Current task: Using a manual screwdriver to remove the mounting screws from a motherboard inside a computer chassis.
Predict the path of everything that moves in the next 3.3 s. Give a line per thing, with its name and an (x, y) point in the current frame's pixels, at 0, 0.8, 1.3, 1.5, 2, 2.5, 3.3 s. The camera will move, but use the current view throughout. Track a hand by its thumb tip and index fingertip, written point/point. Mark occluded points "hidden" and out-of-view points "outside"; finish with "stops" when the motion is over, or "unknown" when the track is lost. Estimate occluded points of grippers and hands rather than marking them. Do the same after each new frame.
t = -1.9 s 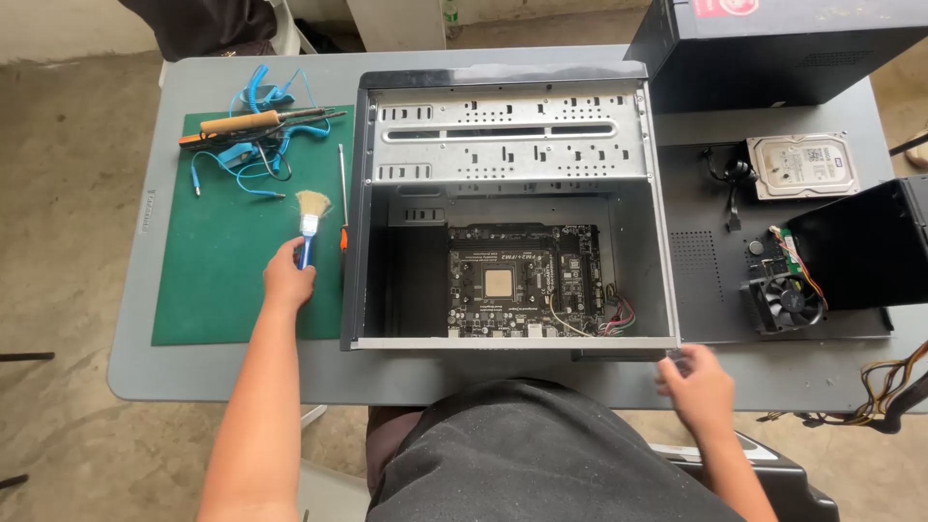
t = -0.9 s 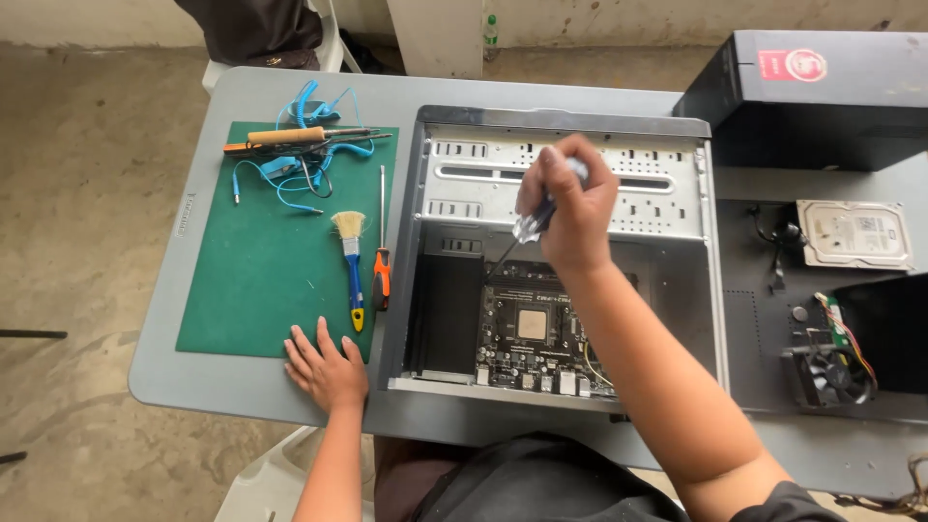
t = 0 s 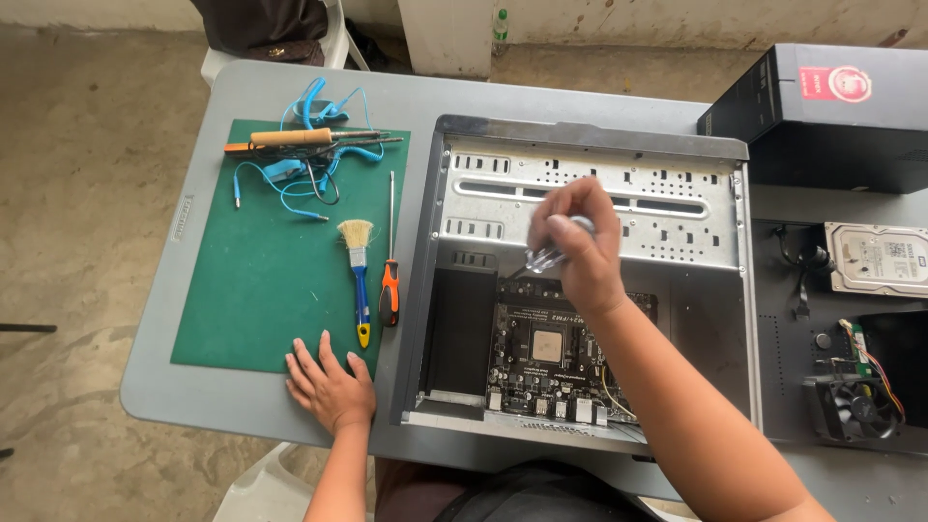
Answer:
long screwdriver with clear handle: (548, 257) (529, 263) (520, 241) (521, 263) (543, 251) (534, 256) (545, 262)
left hand: (348, 357)/(323, 336) (347, 286)/(352, 270) (533, 278)/(524, 254) (524, 275)/(517, 265) (526, 273)/(525, 265) (508, 273)/(508, 277) (519, 275)/(505, 275)
right hand: (552, 217)/(561, 216) (517, 231)/(501, 227) (510, 248)/(538, 228) (539, 266)/(522, 253) (510, 263)/(525, 223) (509, 278)/(526, 245) (516, 286)/(535, 238)

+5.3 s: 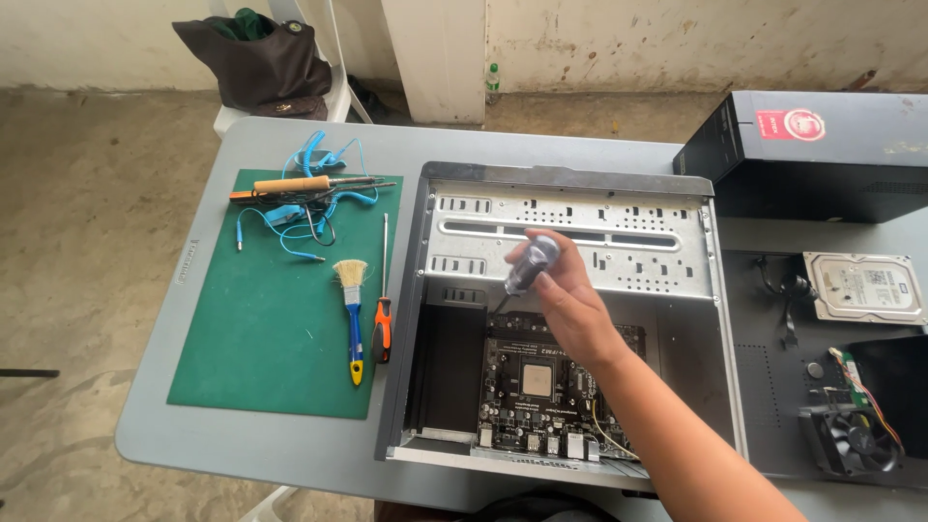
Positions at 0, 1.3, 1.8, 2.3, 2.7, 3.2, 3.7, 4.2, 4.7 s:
long screwdriver with clear handle: (525, 273) (538, 295) (528, 296) (538, 296) (537, 298) (542, 293) (536, 295) (538, 291) (541, 289)
left hand: (794, 510)/(812, 519) (516, 313)/(496, 319) (506, 317)/(488, 321) (508, 321)/(509, 314) (504, 323)/(508, 314) (507, 325)/(510, 314) (506, 325)/(508, 313) (512, 321)/(510, 313) (507, 318)/(510, 311)
right hand: (537, 278)/(529, 239) (509, 305)/(524, 267) (502, 318)/(518, 280) (513, 303)/(528, 281) (513, 306)/(527, 284) (516, 303)/(529, 281) (512, 305)/(525, 280) (515, 298)/(529, 274) (517, 292)/(531, 269)

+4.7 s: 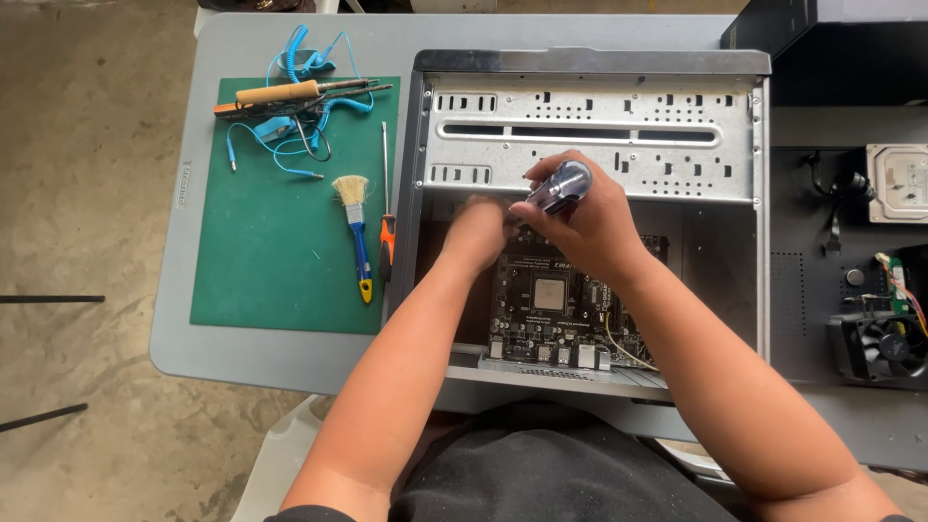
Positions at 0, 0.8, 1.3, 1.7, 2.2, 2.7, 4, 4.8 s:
long screwdriver with clear handle: (548, 194) (541, 166) (515, 172) (528, 172) (541, 165) (545, 165) (533, 172) (542, 168)
left hand: (513, 229)/(516, 221) (519, 195)/(526, 196) (515, 202)/(506, 196) (515, 195)/(499, 193) (515, 214)/(518, 205) (514, 218)/(517, 213) stops
right hand: (517, 198)/(534, 170) (490, 181)/(509, 143) (500, 180)/(509, 131) (500, 183)/(517, 118) (514, 170)/(530, 138) (523, 167)/(539, 140) (515, 194)/(531, 132) (519, 180)/(526, 141)

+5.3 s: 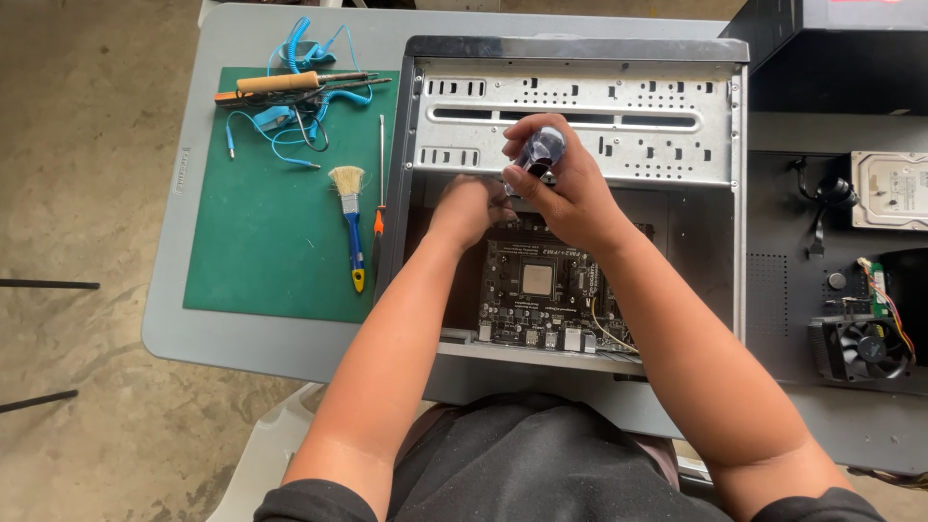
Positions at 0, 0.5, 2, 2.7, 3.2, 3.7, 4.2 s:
long screwdriver with clear handle: (529, 162) (526, 166) (529, 171) (529, 160) (527, 163) (525, 162) (510, 163)

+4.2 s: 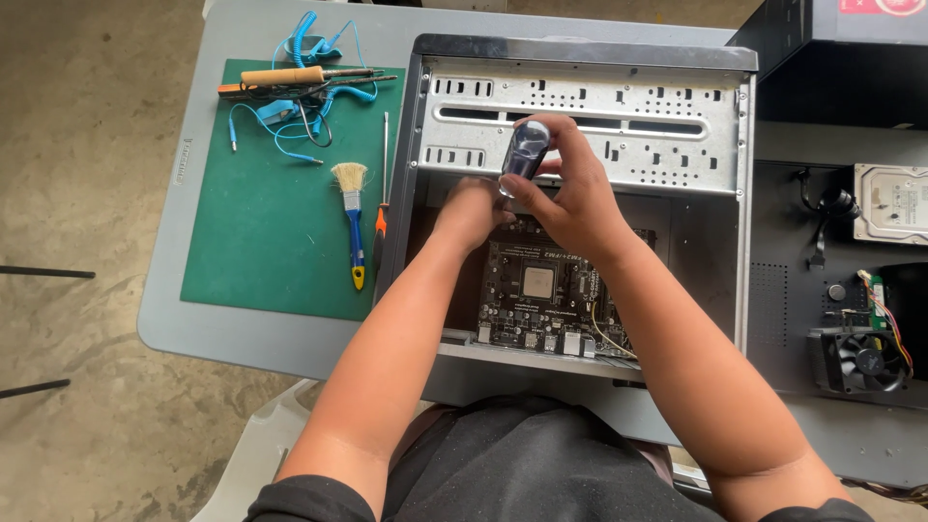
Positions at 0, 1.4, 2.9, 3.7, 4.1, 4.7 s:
long screwdriver with clear handle: (518, 164) (600, 136) (563, 147) (554, 167) (555, 165) (514, 171)
left hand: (514, 220)/(508, 214) (489, 227)/(490, 232) (492, 196)/(492, 204) (488, 191)/(487, 202) (491, 193)/(492, 203) (486, 198)/(487, 210)
right hand: (502, 176)/(523, 125) (594, 125)/(614, 98) (555, 137)/(587, 106) (547, 157)/(581, 128) (553, 157)/(584, 128) (501, 172)/(528, 141)

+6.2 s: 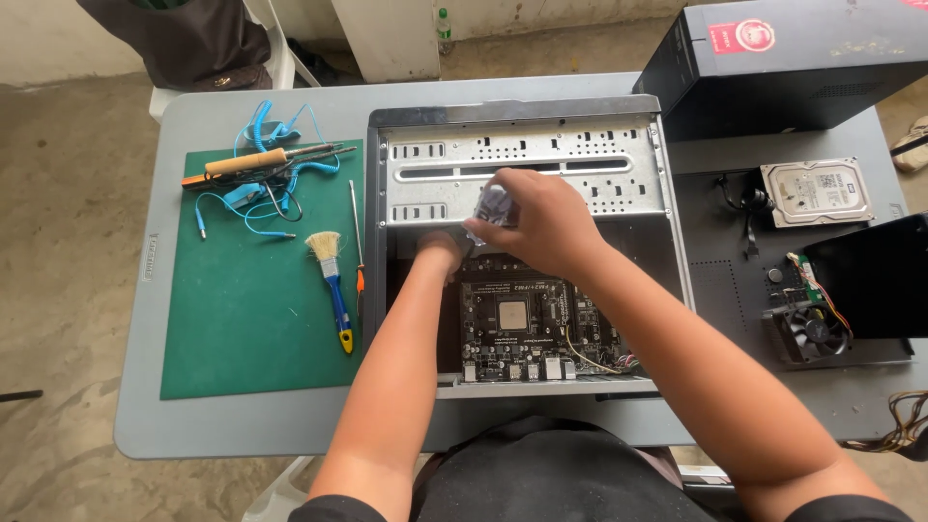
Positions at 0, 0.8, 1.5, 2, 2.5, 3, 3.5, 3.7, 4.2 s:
long screwdriver with clear handle: (489, 218) outside (785, 374) (728, 355) (776, 340) (711, 465) (735, 364) (802, 347) (656, 284)
left hand: (455, 260)/(451, 264) (594, 321)/(612, 290) (640, 402)/(648, 373) (598, 361)/(609, 344) (597, 354)/(607, 337) (697, 447)/(691, 376) (534, 415)/(538, 407) (464, 389)/(461, 406) (458, 348)/(463, 341)
right hand: (475, 227)/(487, 201) outside (749, 363)/(747, 354) (713, 366)/(723, 357) (768, 351)/(785, 350) (685, 456)/(696, 459) (717, 360)/(728, 368) (768, 336)/(785, 335) (525, 268)/(543, 284)

